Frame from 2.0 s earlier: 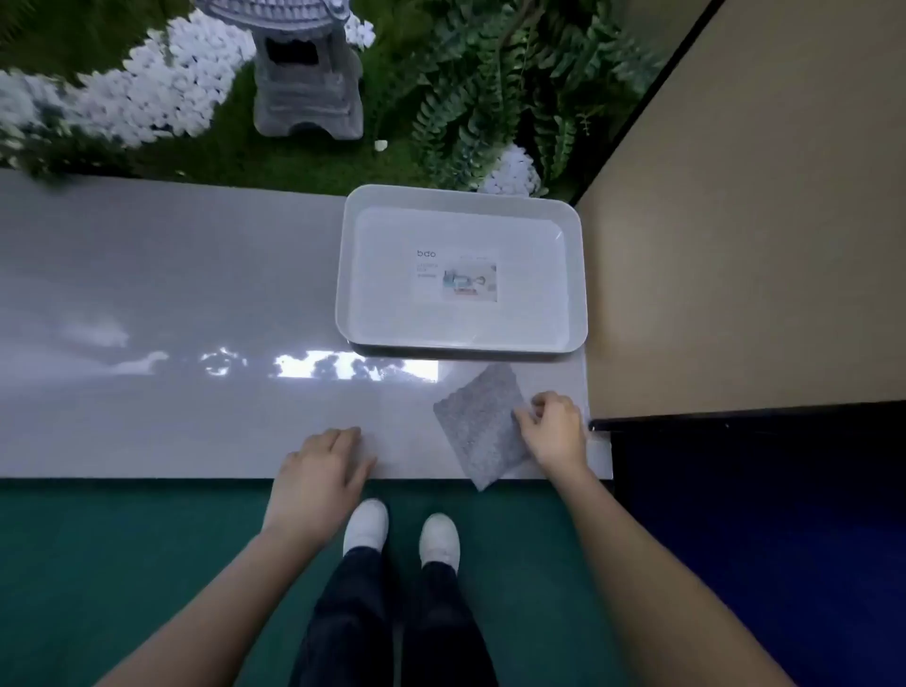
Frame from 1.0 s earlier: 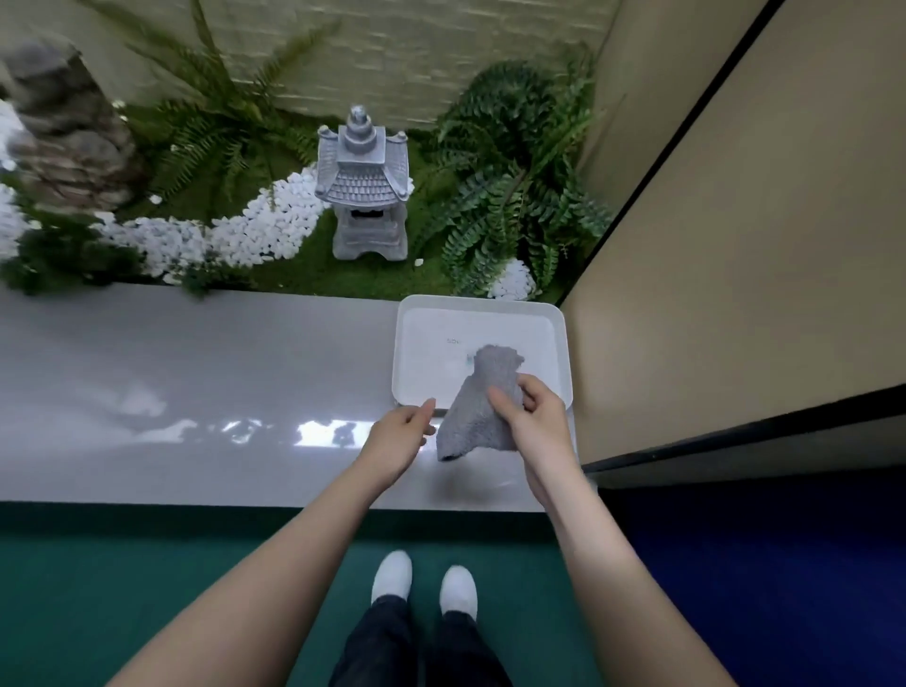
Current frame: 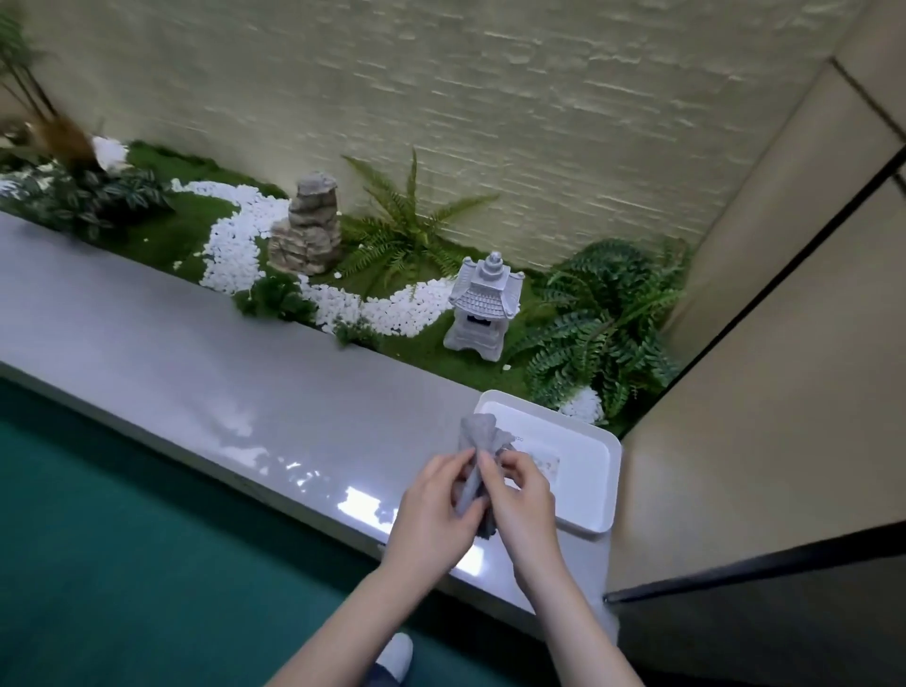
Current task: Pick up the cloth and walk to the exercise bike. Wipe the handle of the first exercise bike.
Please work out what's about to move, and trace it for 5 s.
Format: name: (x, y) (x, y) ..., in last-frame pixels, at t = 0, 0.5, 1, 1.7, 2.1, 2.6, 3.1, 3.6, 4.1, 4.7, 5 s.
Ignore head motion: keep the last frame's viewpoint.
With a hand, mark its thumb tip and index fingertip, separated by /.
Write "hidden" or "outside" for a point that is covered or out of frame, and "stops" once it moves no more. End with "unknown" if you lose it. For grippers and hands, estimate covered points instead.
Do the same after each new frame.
gray cloth: (478, 467) (456, 591) outside hidden hidden hidden hidden hidden hidden hidden hidden
left hand: (482, 492)/(481, 449) (459, 674)/(449, 622) outside unknown
right hand: (478, 455)/(482, 463) (453, 573)/(461, 575) outside unknown

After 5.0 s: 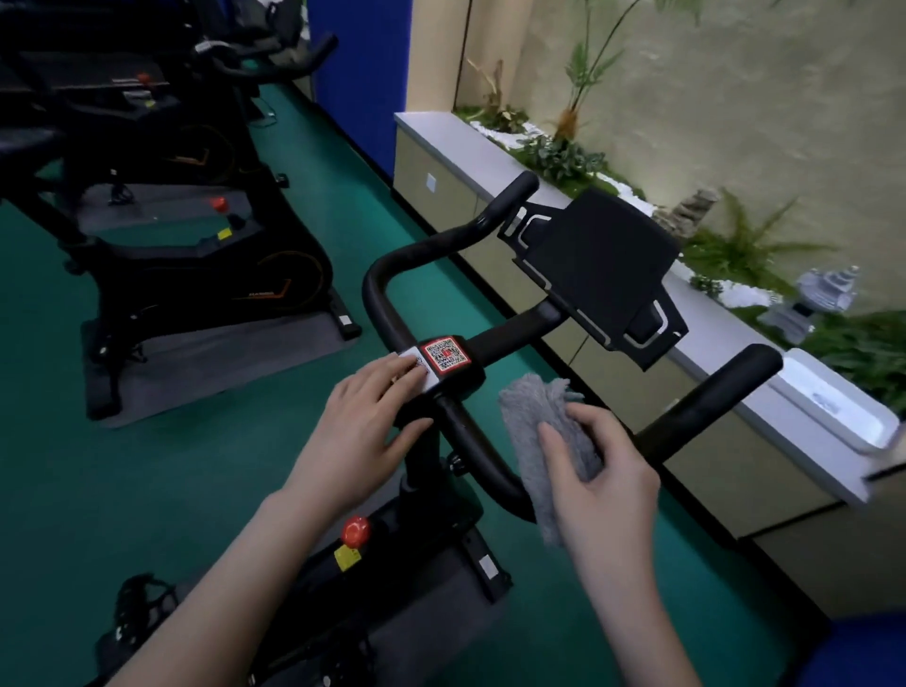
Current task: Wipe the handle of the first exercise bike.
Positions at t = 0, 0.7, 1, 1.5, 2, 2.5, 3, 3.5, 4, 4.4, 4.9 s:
gray cloth: (541, 446) (488, 438) (472, 409) (464, 408) (445, 411) (424, 409) (468, 443) (480, 472) (423, 501) (405, 461) (440, 503)
left hand: (428, 418)/(422, 368) (405, 416)/(415, 367) (403, 412)/(413, 366) (405, 413)/(415, 366) (406, 412)/(417, 362) (389, 410)/(415, 365) (400, 420)/(423, 368) (422, 429)/(446, 386) (421, 412)/(448, 385) (416, 406)/(448, 384) (415, 405)/(447, 384)
right hand: (543, 426)/(548, 415) (489, 424)/(497, 408) (456, 384)/(468, 380) (461, 413)/(466, 397) (441, 421)/(450, 406) (433, 407)/(440, 404) (477, 446)/(488, 441) (495, 474)/(508, 469) (442, 496)/(446, 495) (429, 434)/(450, 432) (461, 486)/(478, 480)

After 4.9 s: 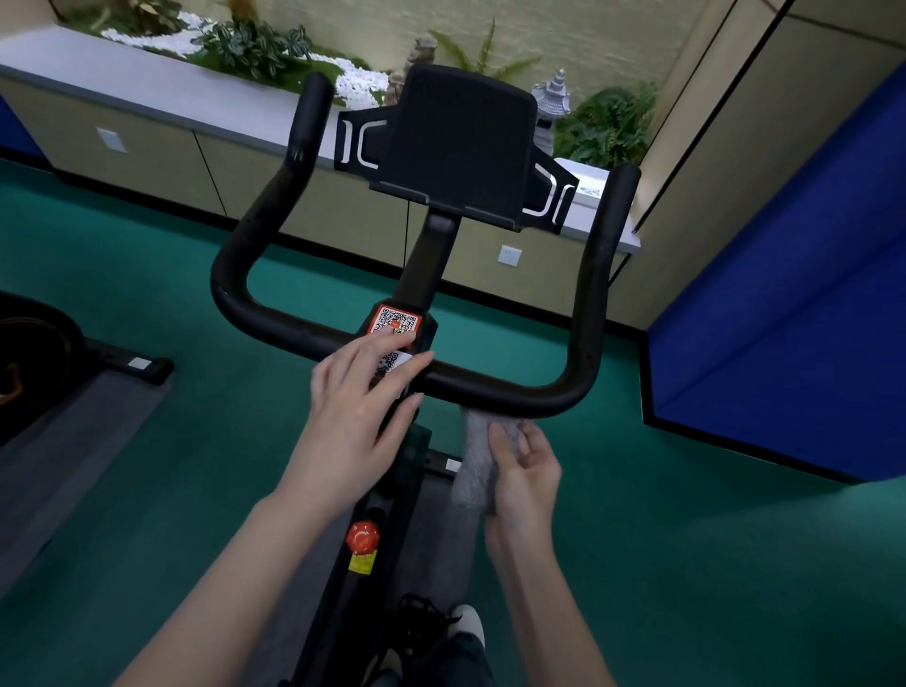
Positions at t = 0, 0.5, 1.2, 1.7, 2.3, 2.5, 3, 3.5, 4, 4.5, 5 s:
gray cloth: (480, 455) (516, 462) (523, 369) (554, 345) (580, 398) (585, 400) (578, 430) (558, 434) (563, 440) (596, 410) (615, 370)
left hand: (414, 393)/(424, 352) (472, 407)/(464, 357) (488, 402)/(479, 369) (486, 403)/(477, 370) (497, 405)/(481, 371) (516, 406)/(499, 372) (551, 407)/(542, 381) (554, 406)/(541, 381) (556, 408)/(547, 381) stops
right hand: (488, 428)/(495, 412) (531, 433)/(534, 420) (543, 363)/(514, 358) (568, 337)/(551, 333) (592, 404)/(586, 381) (600, 408)/(597, 382) (579, 427)/(602, 413) (570, 424)/(586, 410) (582, 417)/(586, 402) (606, 402)/(614, 379) (608, 368)/(610, 345)

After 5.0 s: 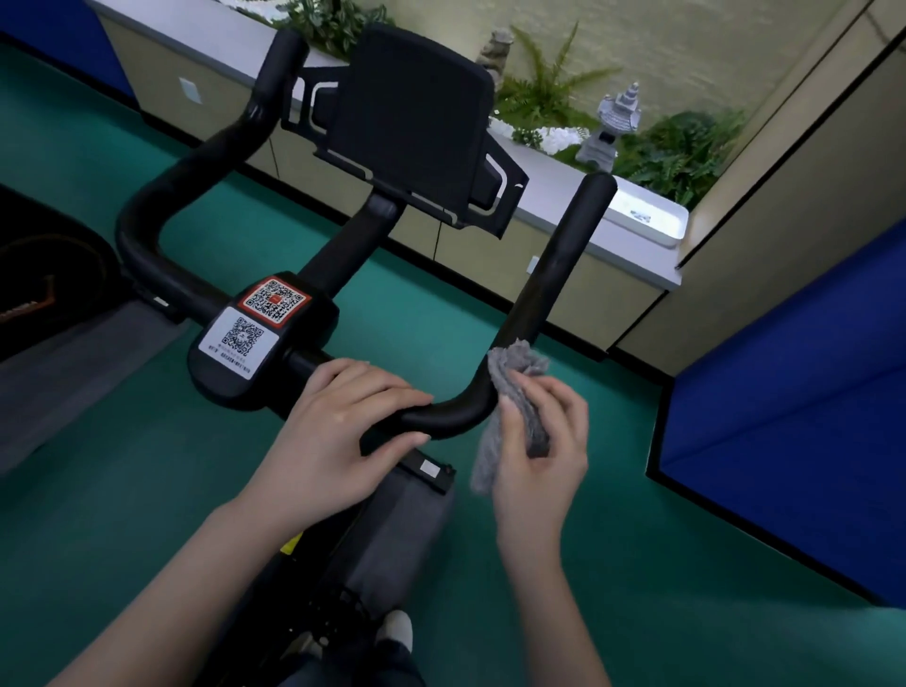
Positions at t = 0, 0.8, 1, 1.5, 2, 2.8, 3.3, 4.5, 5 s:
gray cloth: (511, 405) (500, 319) (465, 356) (471, 340) (485, 345) (529, 384) (491, 441) (544, 335) (525, 293)
left hand: (432, 429)/(430, 401) (478, 430)/(462, 399) (471, 428)/(458, 400) (458, 428)/(454, 408) (462, 426)/(457, 409) (495, 391)/(479, 363) (500, 387)/(487, 353) (516, 359)/(513, 308) (516, 359)/(512, 317)
right hand: (505, 401)/(511, 375) (498, 324)/(478, 310) (462, 359)/(447, 361) (462, 355)/(464, 343) (488, 339)/(470, 338) (531, 377)/(545, 351) (500, 392)/(488, 374) (540, 337)/(546, 301) (528, 311)/(510, 286)

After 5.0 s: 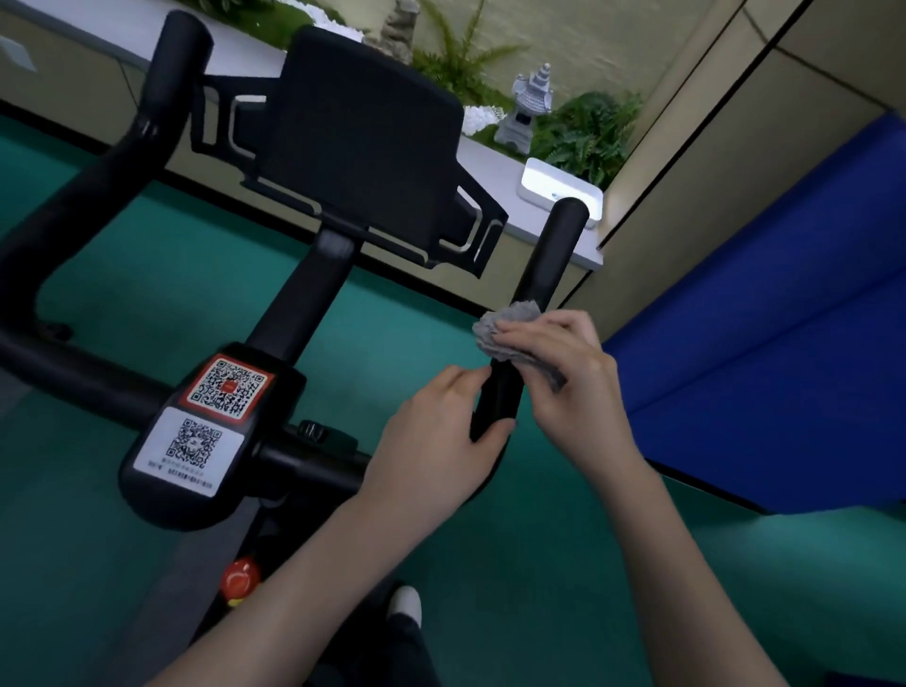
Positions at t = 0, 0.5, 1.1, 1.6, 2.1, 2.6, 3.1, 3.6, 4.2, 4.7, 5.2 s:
gray cloth: (512, 337) (518, 299) (559, 327) (524, 376) (524, 398) (561, 331) (566, 294) (520, 301) (489, 320) (537, 221) (544, 221)
left hand: (514, 413)/(501, 363) (516, 394)/(493, 349) (524, 365)/(511, 323) (526, 365)/(523, 327) (526, 368)/(522, 324) (529, 364)/(516, 325) (531, 365)/(513, 323) (518, 361)/(500, 327) (519, 366)/(503, 344) (522, 352)/(499, 322) (547, 318)/(521, 263)
right hand: (516, 355)/(497, 332) (540, 310)/(519, 293) (558, 320)/(578, 286) (527, 348)/(520, 327) (518, 355)/(507, 335) (558, 319)/(574, 294) (559, 301)/(563, 268) (516, 312)/(506, 288) (506, 321)/(474, 313) (552, 233)/(530, 207) (568, 236)/(555, 210)

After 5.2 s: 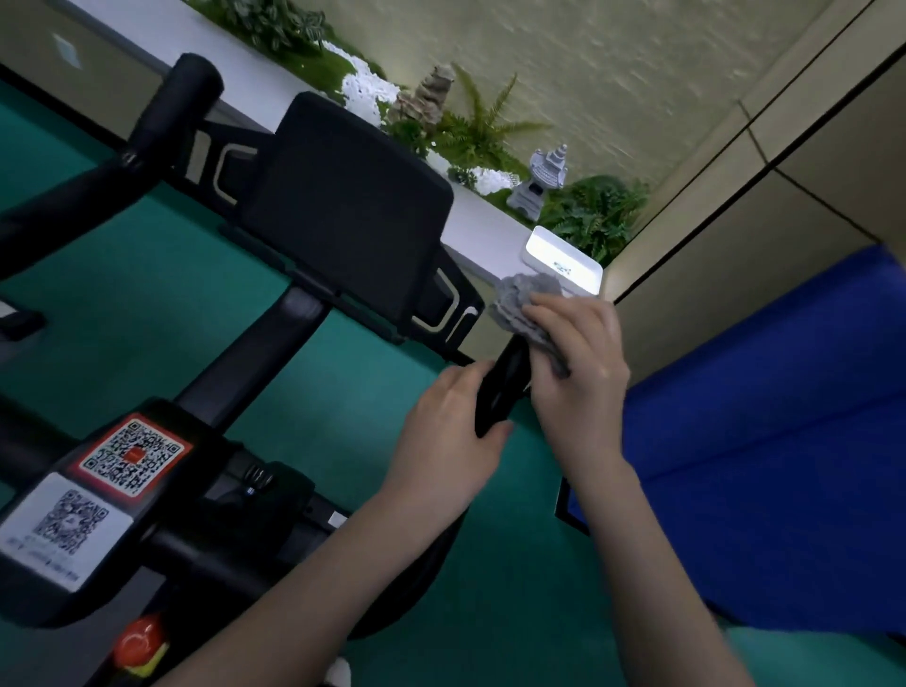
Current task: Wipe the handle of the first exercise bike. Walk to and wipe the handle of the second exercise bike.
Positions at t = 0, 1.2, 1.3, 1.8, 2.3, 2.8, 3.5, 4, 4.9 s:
gray cloth: (524, 314) (572, 352) (567, 369) (580, 310) (526, 415) (546, 486) (648, 683) outside (774, 630)
left hand: (513, 415)/(496, 351) (508, 410)/(508, 358) (508, 408)/(507, 357) (508, 408)/(504, 357) (506, 407)/(507, 358) (510, 428)/(498, 363) (635, 663)/(603, 563) outside (642, 567)/(625, 519)
right hand: (546, 334)/(535, 306) (568, 333)/(568, 318) (565, 348)/(573, 331) (575, 290)/(571, 273) (524, 382)/(519, 363) (545, 473)/(544, 452) (652, 670)/(655, 638) outside (779, 618)/(772, 598)

